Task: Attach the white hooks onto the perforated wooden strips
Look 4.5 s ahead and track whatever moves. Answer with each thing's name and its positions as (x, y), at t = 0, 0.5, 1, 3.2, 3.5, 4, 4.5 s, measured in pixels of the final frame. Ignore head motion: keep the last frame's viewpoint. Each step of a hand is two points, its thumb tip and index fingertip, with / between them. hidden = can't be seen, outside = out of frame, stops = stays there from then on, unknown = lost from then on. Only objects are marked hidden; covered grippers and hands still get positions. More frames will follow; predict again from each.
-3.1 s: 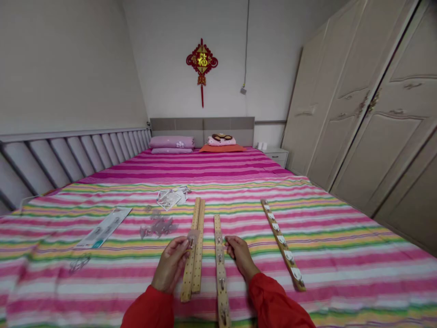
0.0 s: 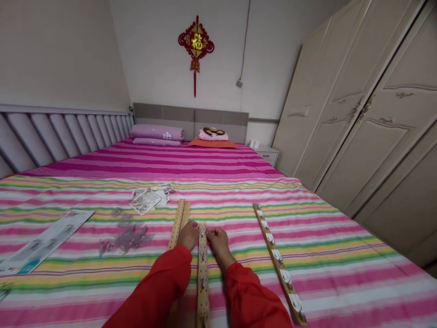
perforated wooden strip with clear hooks: (203, 271) (203, 278) (203, 283) hidden (265, 268) (271, 264) (270, 262)
clear adhesive hook: (203, 231) (203, 233) (203, 233) hidden (255, 218) (259, 217) (254, 214)

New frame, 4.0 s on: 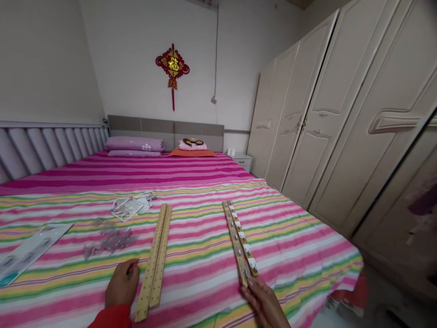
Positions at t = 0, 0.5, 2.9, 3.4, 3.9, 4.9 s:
perforated wooden strip: (154, 255) (154, 255) (185, 262) (184, 260) stops
clear adhesive hook: hidden hidden (93, 260) (120, 268) (168, 282) (179, 304)
left hand: (136, 265)/(138, 262) (135, 265)/(138, 262) (103, 257)/(103, 264) (116, 276)/(114, 279) (163, 288)/(157, 296) (170, 313)/(179, 318)
right hand: (249, 280)/(246, 277) (250, 287)/(248, 285) (195, 295)/(192, 309) (200, 295)/(194, 310) (191, 287)/(190, 292) (188, 289)/(186, 288)

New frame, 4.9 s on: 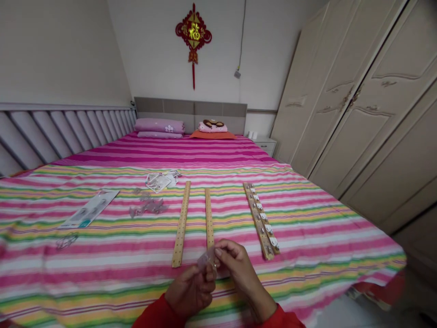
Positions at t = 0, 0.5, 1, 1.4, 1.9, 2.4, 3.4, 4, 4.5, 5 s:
left hand: (201, 265)/(209, 270) (202, 255)/(202, 253) (209, 255)/(205, 255) (211, 256)/(206, 257) (211, 258)/(207, 261) (210, 258)/(206, 262) (212, 244)/(206, 260) (188, 238)/(186, 244) (135, 214)/(129, 217) (129, 222)/(127, 225)
right hand: (216, 250)/(214, 249) (219, 252)/(211, 254) (217, 251)/(217, 253) (216, 253)/(217, 257) (216, 256)/(218, 262) (215, 256)/(218, 263) (214, 262)/(215, 274) (222, 259)/(221, 270) unknown

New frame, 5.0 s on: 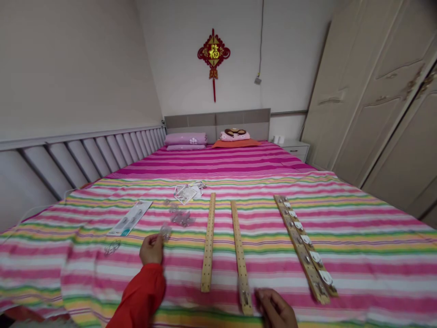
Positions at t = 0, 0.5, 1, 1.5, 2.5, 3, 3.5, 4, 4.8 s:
clear adhesive hook: (165, 233) (183, 238) (191, 243) (204, 250) (223, 254) (240, 258) (243, 262) stops
clear adhesive hook: hidden hidden (184, 249) (180, 241) (183, 244) stops
left hand: (161, 234)/(159, 236) (181, 238)/(177, 240) (186, 243)/(182, 244) (181, 242)/(178, 238) (219, 255)/(216, 254) (238, 258)/(233, 258) (240, 261)/(236, 262) (240, 262)/(237, 262) (239, 262)/(236, 257)
right hand: (260, 291)/(258, 303) (222, 268)/(225, 272) (197, 242)/(199, 247) (211, 246)/(212, 251) (235, 245)/(234, 251) (244, 253)/(245, 257) (247, 260)/(248, 262) stops

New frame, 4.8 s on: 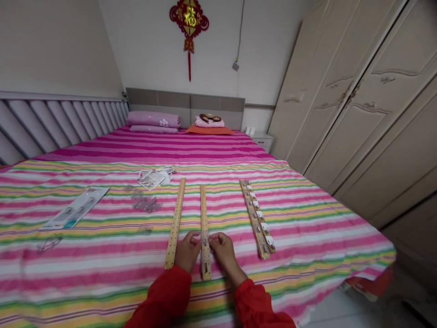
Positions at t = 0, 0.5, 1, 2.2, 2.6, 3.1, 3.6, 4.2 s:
clear adhesive hook: (145, 231) (145, 231) (145, 231) (170, 232) (195, 238) (201, 241) (204, 235) (207, 234)
left hand: (203, 240)/(201, 235) (201, 242)/(204, 232) (202, 240)/(205, 233) (167, 234)/(165, 229) (193, 237)/(191, 233) (202, 242)/(198, 244) (203, 238)/(199, 244) (205, 239)/(205, 240)
right hand: (209, 239)/(211, 241) (209, 241)/(211, 237) (210, 238)/(211, 235) (215, 234)/(215, 238) (199, 246)/(203, 241) (208, 238)/(209, 238) (212, 232)/(211, 229) (210, 229)/(208, 219)

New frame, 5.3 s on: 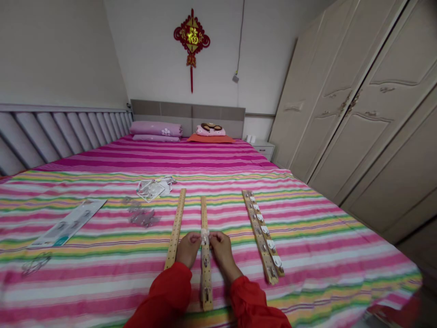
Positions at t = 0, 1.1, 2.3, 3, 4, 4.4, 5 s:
clear adhesive hook: hidden hidden (136, 220) (137, 227) (154, 241) (151, 242) (170, 244)
left hand: (202, 237)/(202, 237) (202, 240)/(204, 232) (139, 222)/(137, 222) (133, 227)/(131, 229) (144, 243)/(143, 239) (141, 243)/(139, 240) (142, 244)/(148, 234)
right hand: (209, 236)/(208, 237) (209, 236)/(206, 231) (212, 234)/(210, 232) (212, 235)/(211, 231) (161, 248)/(152, 249) (158, 249)/(153, 256) (172, 247)/(167, 249)

